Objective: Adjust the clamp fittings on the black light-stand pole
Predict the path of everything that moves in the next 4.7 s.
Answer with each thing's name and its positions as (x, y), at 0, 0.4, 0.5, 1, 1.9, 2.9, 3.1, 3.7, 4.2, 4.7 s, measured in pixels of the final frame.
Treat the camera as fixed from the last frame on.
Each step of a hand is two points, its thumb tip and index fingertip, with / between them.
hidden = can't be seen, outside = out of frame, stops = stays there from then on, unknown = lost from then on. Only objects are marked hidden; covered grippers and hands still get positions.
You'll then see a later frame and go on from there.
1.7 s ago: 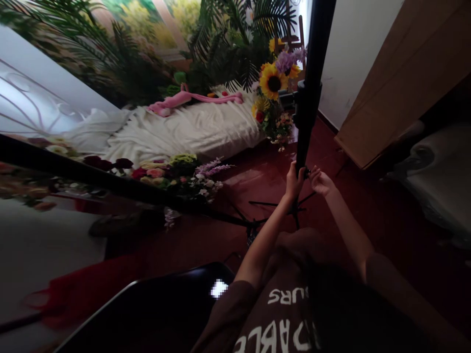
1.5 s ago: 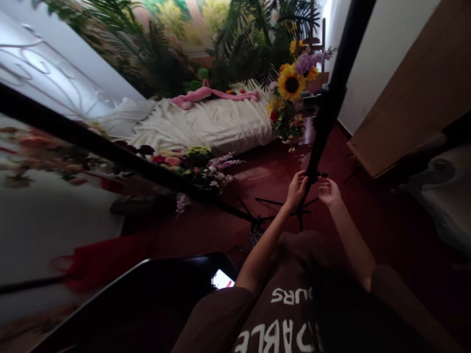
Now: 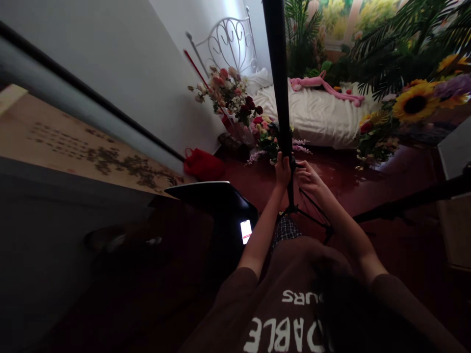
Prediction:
left hand: (285, 155)/(287, 154) (286, 156)/(287, 155) (286, 156)/(286, 153) (290, 155)/(289, 149) (288, 156)/(289, 155) (289, 157)/(289, 155) (288, 158)/(289, 155) (287, 157)/(289, 154) (291, 179)/(287, 171) (357, 197)/(360, 193)
right hand: (296, 163)/(303, 168) (294, 170)/(298, 164) (290, 164)/(293, 155) (274, 144)/(284, 143) (289, 151)/(292, 146) (299, 160)/(297, 162) (298, 166)/(300, 165) (299, 161)/(301, 176) (320, 198)/(318, 202) (402, 225)/(387, 228)

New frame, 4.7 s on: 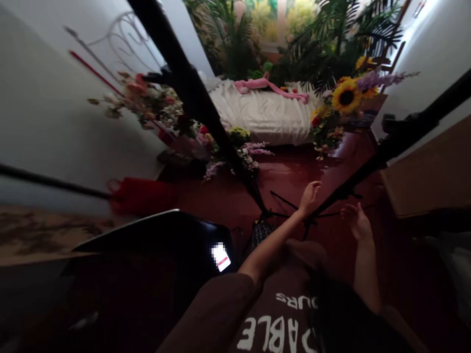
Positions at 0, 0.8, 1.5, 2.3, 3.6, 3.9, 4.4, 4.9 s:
black light stand: (386, 152) (389, 142) (382, 145) (381, 142) (377, 155) (376, 156) (375, 156) (357, 177)
left hand: (318, 188)/(319, 183) (351, 188)/(351, 184) (351, 188)/(349, 185) (352, 188)/(350, 185) (351, 189)/(348, 185) (353, 189)/(348, 185) (353, 190)/(347, 186) (331, 192)/(330, 188)
right hand: (356, 201)/(346, 208) (362, 189)/(359, 202) (362, 199)/(357, 196) unknown

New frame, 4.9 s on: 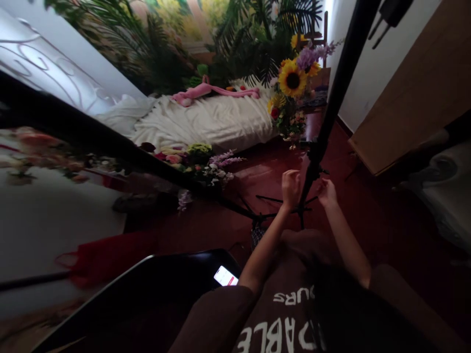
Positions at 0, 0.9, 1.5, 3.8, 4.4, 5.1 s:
black light stand: (129, 153) (100, 151) (102, 153) (133, 168) (142, 164) (140, 161)
left hand: (299, 176)/(298, 173) (193, 185)/(201, 181) (196, 181)/(202, 180) (194, 185)/(195, 175) stops
right hand: (322, 179)/(324, 181) (221, 181)/(214, 192) (212, 182)/(218, 182) (162, 188)/(149, 157) (207, 188)/(214, 181) (210, 188)/(219, 185)

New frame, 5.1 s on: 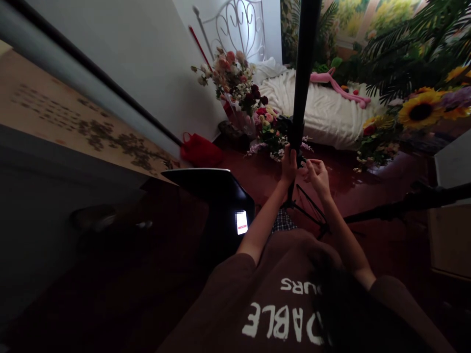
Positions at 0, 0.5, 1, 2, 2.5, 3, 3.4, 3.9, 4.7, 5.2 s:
black light stand: (412, 202) (412, 202) (412, 202) (456, 188) (466, 187) outside outside outside outside outside
left hand: (294, 150)/(294, 144) (293, 150)/(292, 143) (312, 191)/(305, 184) (395, 210)/(396, 204) stops
right hand: (307, 160)/(308, 162) (307, 157)/(306, 167) (331, 203)/(327, 201) (414, 222)/(399, 223) (405, 223)/(407, 226) (403, 216)/(412, 210) (419, 199)/(421, 197) outside (411, 223)/(411, 223) (400, 221)/(405, 218)

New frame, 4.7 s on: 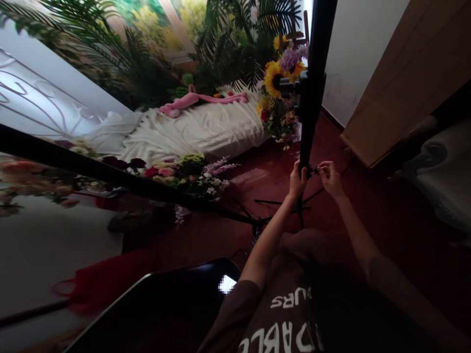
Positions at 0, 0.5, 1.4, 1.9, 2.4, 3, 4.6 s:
black light stand: (309, 120) (309, 121) (276, 162) stops
black light stand: (121, 180) (121, 180) (119, 174) (118, 170) (119, 174) (113, 172) (105, 171)
right hand: (317, 167)/(319, 166) (315, 170)/(315, 166) (265, 190)/(263, 188) (209, 189)/(207, 203) (200, 198)/(209, 197) (167, 203)/(172, 194) unknown

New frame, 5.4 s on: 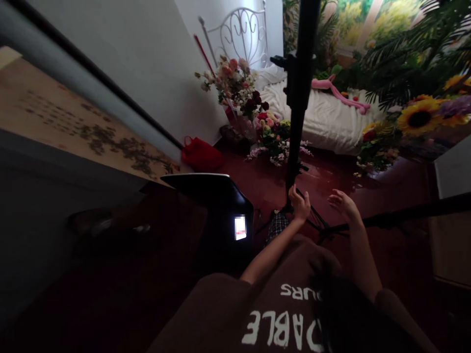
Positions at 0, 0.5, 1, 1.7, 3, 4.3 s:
black light stand: (419, 212) (419, 212) outside outside outside (455, 192)
left hand: (306, 192)/(297, 184) (387, 215)/(391, 203) (398, 220)/(397, 213) (399, 220)/(396, 215) (399, 221)/(397, 214) (396, 216)/(392, 210)
right hand: (336, 192)/(334, 191) (395, 227)/(381, 230) (416, 234)/(404, 238) (407, 227)/(401, 236) outside (411, 229)/(416, 221)

